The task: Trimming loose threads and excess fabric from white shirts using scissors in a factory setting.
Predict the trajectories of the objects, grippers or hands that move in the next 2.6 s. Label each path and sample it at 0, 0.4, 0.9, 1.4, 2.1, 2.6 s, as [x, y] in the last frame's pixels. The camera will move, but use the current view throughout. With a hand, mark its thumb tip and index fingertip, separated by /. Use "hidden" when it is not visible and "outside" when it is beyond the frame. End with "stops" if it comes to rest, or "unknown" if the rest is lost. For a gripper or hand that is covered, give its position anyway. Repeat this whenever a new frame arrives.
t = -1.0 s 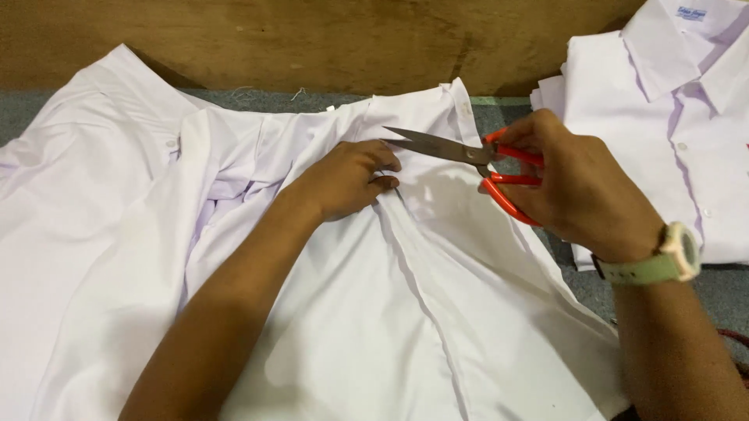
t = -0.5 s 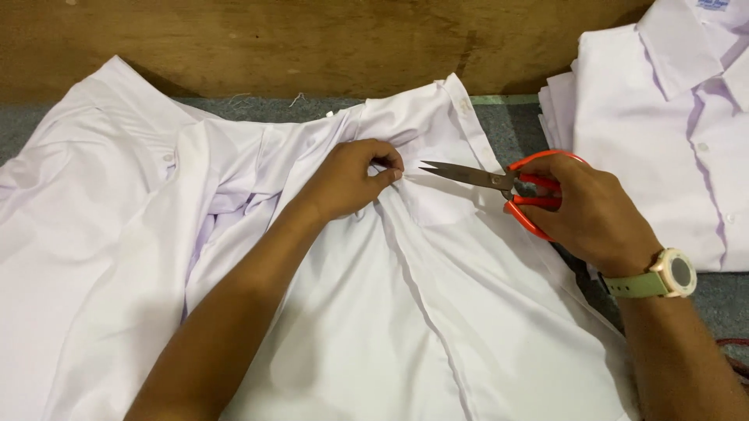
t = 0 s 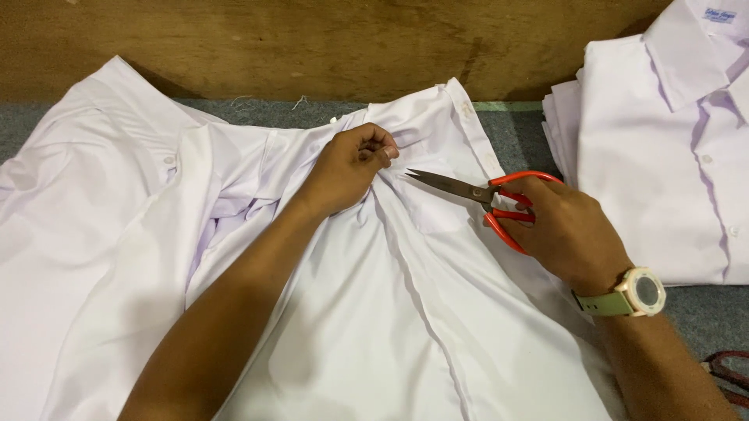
red-handled scissors: [481, 194] [469, 190] [473, 192] [468, 187] [459, 187] [457, 186]
left hand: [387, 151]/[394, 154] [395, 148]/[398, 144] [383, 134]/[387, 142] [385, 131]/[389, 138] [392, 133]/[393, 140] [392, 133]/[393, 139]
right hand: [495, 220]/[502, 191] [481, 217]/[483, 181] [487, 215]/[489, 185] [482, 212]/[486, 182] [475, 208]/[475, 183] [475, 206]/[474, 181]

